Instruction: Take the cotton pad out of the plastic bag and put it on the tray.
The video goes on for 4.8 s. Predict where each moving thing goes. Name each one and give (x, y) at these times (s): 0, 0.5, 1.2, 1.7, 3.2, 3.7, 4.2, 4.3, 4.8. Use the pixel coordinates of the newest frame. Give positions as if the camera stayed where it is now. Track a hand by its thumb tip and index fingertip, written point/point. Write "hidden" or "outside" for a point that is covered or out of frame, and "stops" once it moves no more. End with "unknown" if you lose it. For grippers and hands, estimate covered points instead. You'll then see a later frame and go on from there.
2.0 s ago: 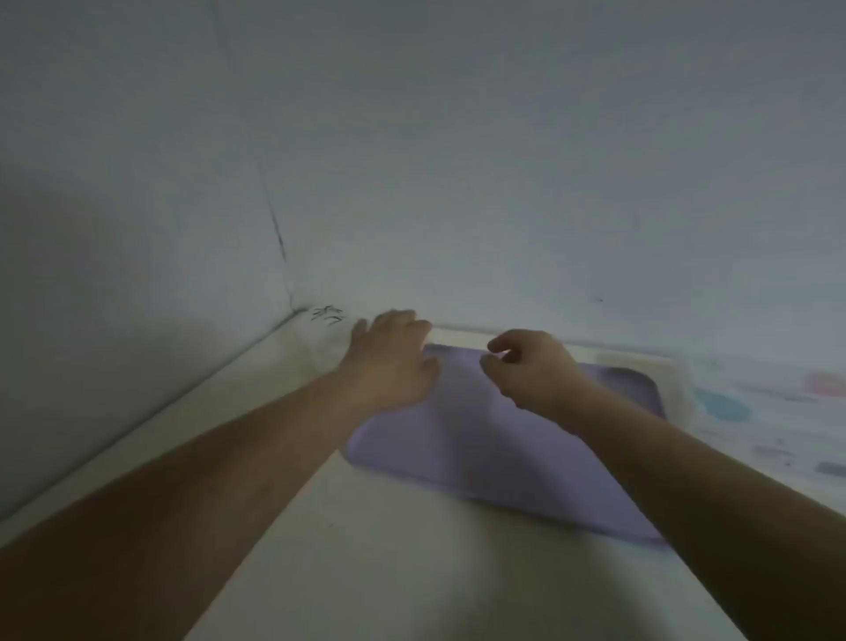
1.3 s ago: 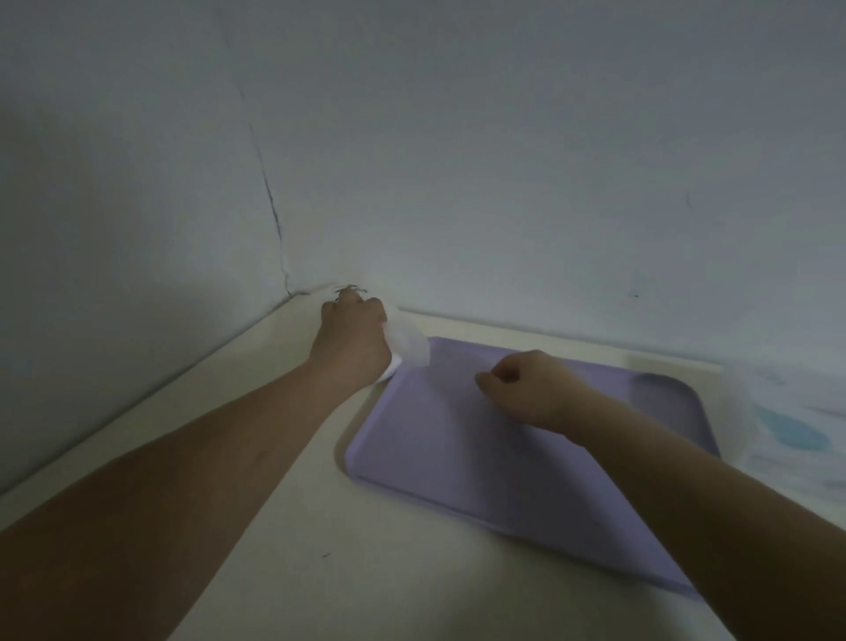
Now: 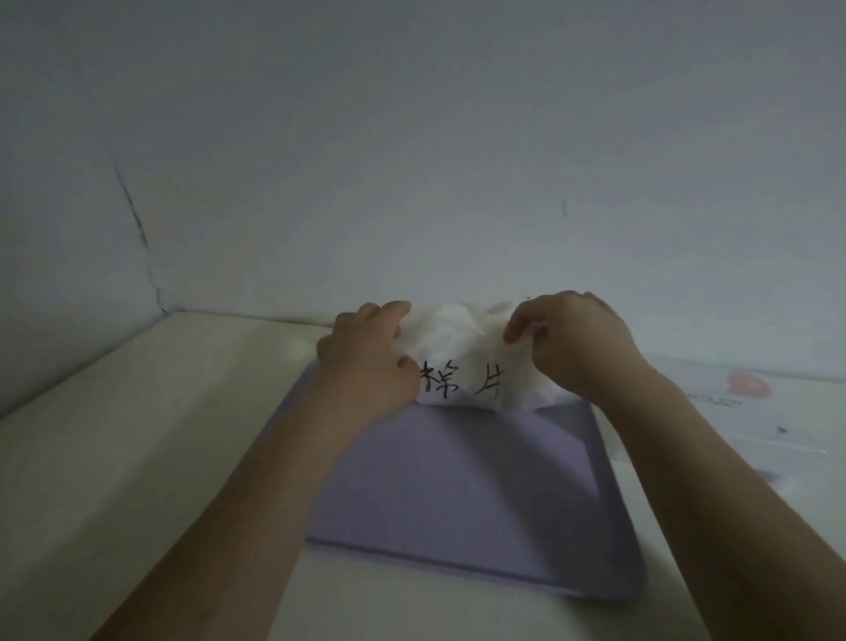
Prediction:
translucent plastic bag with black writing: (465, 359) (465, 361) (467, 366) (458, 386) (442, 364) (490, 312) (488, 351) (495, 359) (489, 378)
loose heap of white cotton pads: (463, 367) (461, 365) (460, 371) (452, 397) (435, 371) (495, 324) (488, 376) (493, 384) (482, 409)
left hand: (405, 358)/(406, 306) (385, 346)/(400, 320) (388, 321)/(395, 327) (431, 317)/(431, 320) (388, 303)/(393, 316) (425, 309)/(418, 320) (483, 332)/(448, 283) (496, 348)/(456, 280) (466, 330)/(443, 315)
right hand: (553, 332)/(506, 339) (541, 318)/(530, 313) (522, 315)/(516, 288) (473, 317)/(464, 311) (532, 297)/(551, 286) (512, 292)/(507, 309) (509, 319)/(509, 283) (532, 266)/(516, 247) (498, 281)/(488, 316)

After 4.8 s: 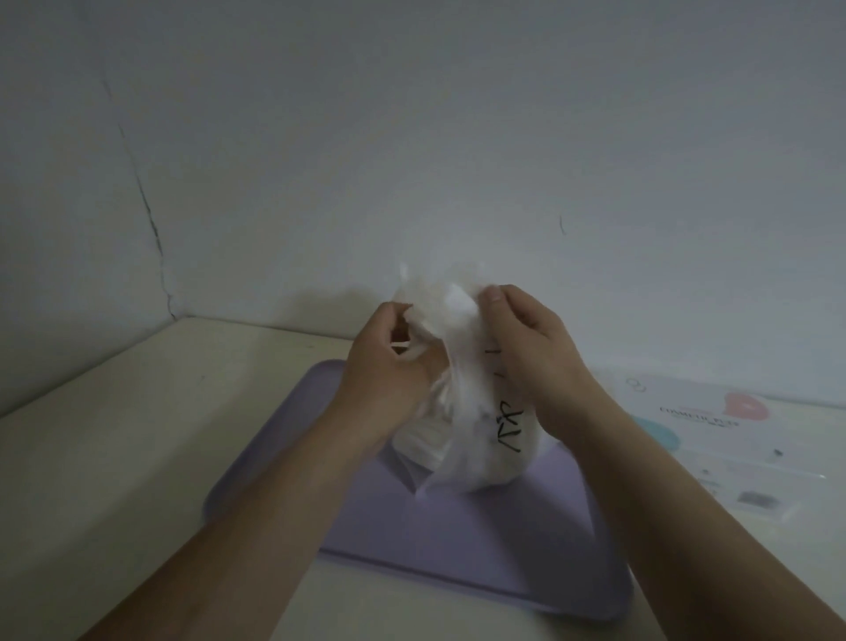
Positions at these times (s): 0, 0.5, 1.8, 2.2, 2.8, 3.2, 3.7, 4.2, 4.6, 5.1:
translucent plastic bag with black writing: (473, 383) (467, 387) (460, 315) (469, 306) (441, 294) (425, 294) (498, 261) (511, 253) (479, 265) (478, 278)
fanned bunch of white cotton pads: (426, 337) (437, 342) (328, 424) stops
loose heap of white cotton pads: (469, 416) (473, 417) (480, 359) (476, 386) (489, 437) (485, 438) (460, 389) (478, 417) (470, 446) (470, 446)
left hand: (456, 339)/(435, 323) (468, 326)/(439, 296) (479, 389)/(456, 343) (483, 378)/(469, 366) (495, 376)/(506, 369) (499, 384)/(480, 358) (478, 366)/(464, 335) (525, 373)/(489, 333) (500, 360)/(484, 341) (450, 323)/(456, 322)
right hand: (487, 290)/(479, 326) (480, 299)/(495, 343) (504, 296)/(481, 319) (520, 272)/(497, 287) (485, 272)/(457, 309) (473, 263)/(449, 264) (559, 277)/(551, 312) (556, 248)/(536, 272) (548, 282)/(538, 284) (528, 283)/(536, 297)

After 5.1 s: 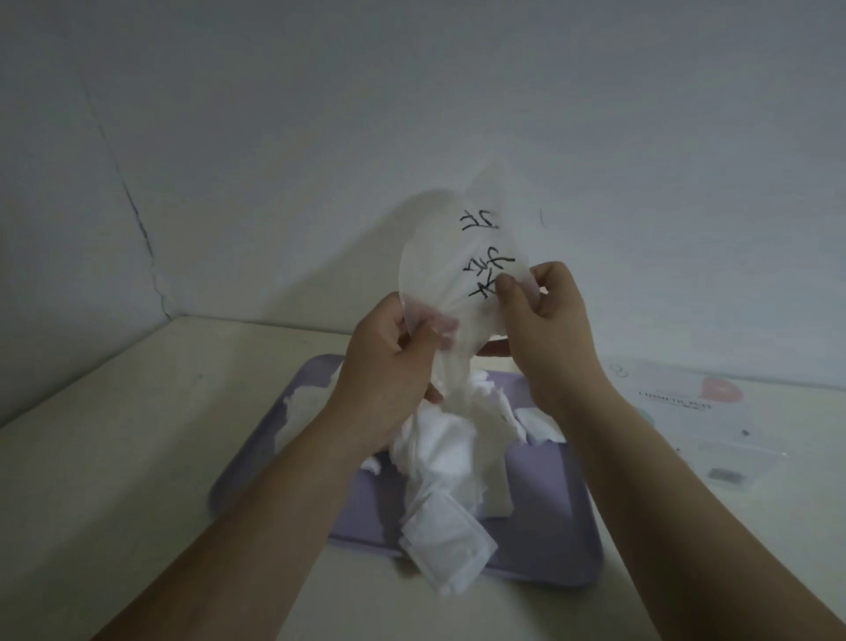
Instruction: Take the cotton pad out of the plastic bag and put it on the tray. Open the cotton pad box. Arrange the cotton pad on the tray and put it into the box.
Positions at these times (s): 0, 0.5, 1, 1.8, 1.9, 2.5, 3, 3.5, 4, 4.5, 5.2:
translucent plastic bag with black writing: (465, 267) (484, 260) (365, 256) (219, 344) stops
clear lidded cotton pad box: (694, 416) (694, 416) (694, 416) (694, 416) (694, 416) (729, 426) (735, 460) (704, 456) (700, 471) stops
small stack of white cotton pads: (447, 539) (447, 539) (447, 539) (447, 539) (447, 539) (447, 539) (447, 539) (447, 539) (447, 539) (470, 525) (444, 429)
left hand: (434, 317)/(440, 317) (484, 331)/(479, 319) (304, 284)/(323, 273) (415, 385)/(415, 369) (462, 388)/(463, 356) (683, 457)/(663, 408) (730, 436)/(692, 396) (629, 387)/(590, 285) (565, 450)/(553, 427) (468, 568)/(471, 526) (437, 446)/(441, 447)
right hand: (508, 277)/(516, 290) (518, 320)/(513, 313) (432, 320)/(429, 313) (423, 356)/(416, 367) (470, 354)/(459, 359) (712, 435)/(743, 420) (757, 466)/(761, 422) (772, 464)/(756, 430) (631, 482)/(637, 464) (507, 518)/(496, 522) (504, 445)/(513, 402)

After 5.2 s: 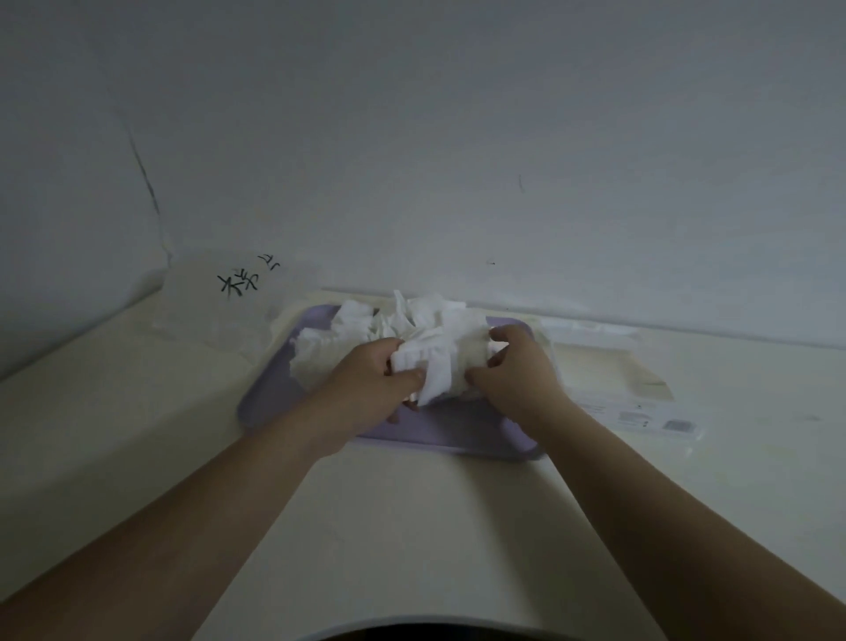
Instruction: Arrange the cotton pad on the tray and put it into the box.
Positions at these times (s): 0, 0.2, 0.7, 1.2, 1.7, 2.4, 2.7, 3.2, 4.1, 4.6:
small stack of white cotton pads: (428, 363) (435, 353) (492, 346) (477, 340) (482, 337) (479, 335) (482, 339) (472, 331) (472, 330) (478, 335)
left hand: (421, 371)/(425, 372) (438, 360)/(433, 362) (501, 343)/(494, 333) (488, 346)/(485, 330) (491, 351)/(488, 331) (492, 336)/(499, 327) (495, 344)/(489, 344) (490, 336)/(489, 348) (500, 320)/(492, 346) (502, 350)/(492, 354)
right hand: (478, 376)/(488, 343) (514, 356)/(518, 370) (516, 355)/(496, 342) (523, 356)/(508, 346) (531, 345)/(518, 333) (524, 348)/(518, 343) (519, 348)/(512, 347) (514, 356)/(516, 357) (514, 360)/(506, 362) (519, 349)/(510, 348)

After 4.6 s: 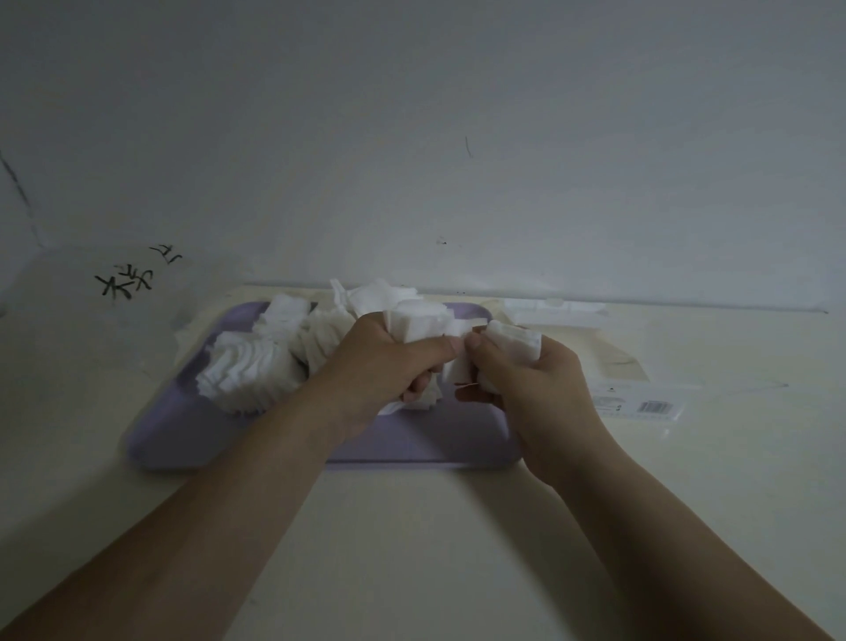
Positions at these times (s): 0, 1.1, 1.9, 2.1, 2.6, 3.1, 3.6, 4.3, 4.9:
small stack of white cotton pads: (430, 328) (434, 331) (421, 325) (402, 311) (443, 332) (452, 348) (449, 345) (428, 325) (450, 349)
left hand: (457, 344)/(445, 350) (452, 330)/(448, 359) (454, 328)/(452, 339) (437, 324)/(436, 334) (474, 334)/(482, 335) (477, 344)/(475, 352) (479, 347)/(462, 358) (437, 324)/(445, 339) (455, 352)/(460, 350)
right hand: (477, 341)/(466, 342) (471, 349)/(453, 349) (489, 342)/(474, 348) (487, 330)/(468, 341) (507, 309)/(431, 314) (520, 306)/(433, 328) (478, 337)/(434, 315) (486, 343)/(478, 363) (476, 339)/(455, 330)

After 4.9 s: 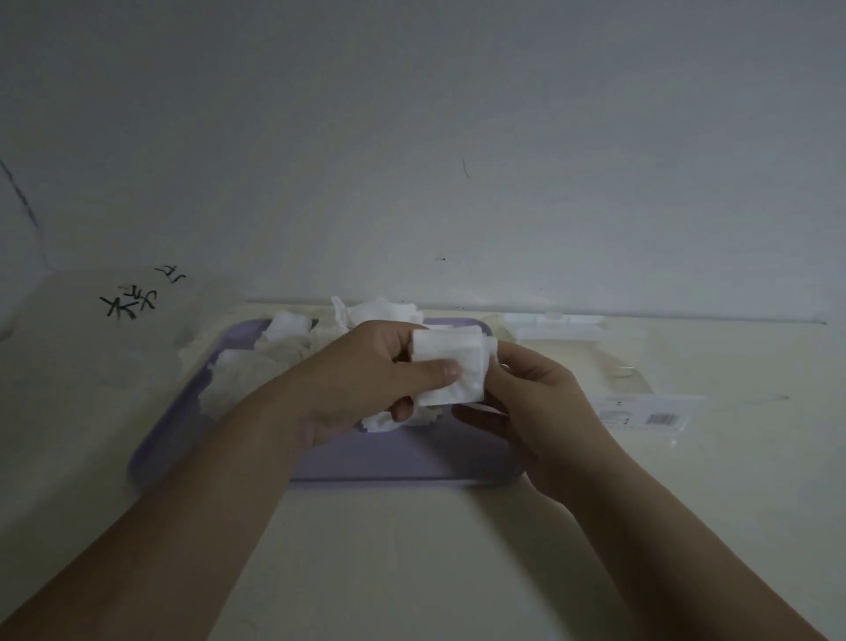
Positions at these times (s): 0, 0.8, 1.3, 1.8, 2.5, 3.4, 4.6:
small stack of white cotton pads: (449, 366) (467, 370) (468, 367) (459, 377) (463, 370) (488, 357) (456, 365)
left hand: (453, 369)/(459, 367) (456, 383)/(449, 359) (457, 354)/(441, 352) (451, 387)/(454, 363) (438, 363)/(451, 331) (423, 383)/(410, 373) (433, 362)/(428, 346)
right hand: (475, 355)/(453, 347) (502, 346)/(484, 343) (488, 336)/(450, 352) (473, 338)/(445, 360) (466, 366)/(457, 367) (497, 353)/(487, 353) (462, 362)/(445, 355)

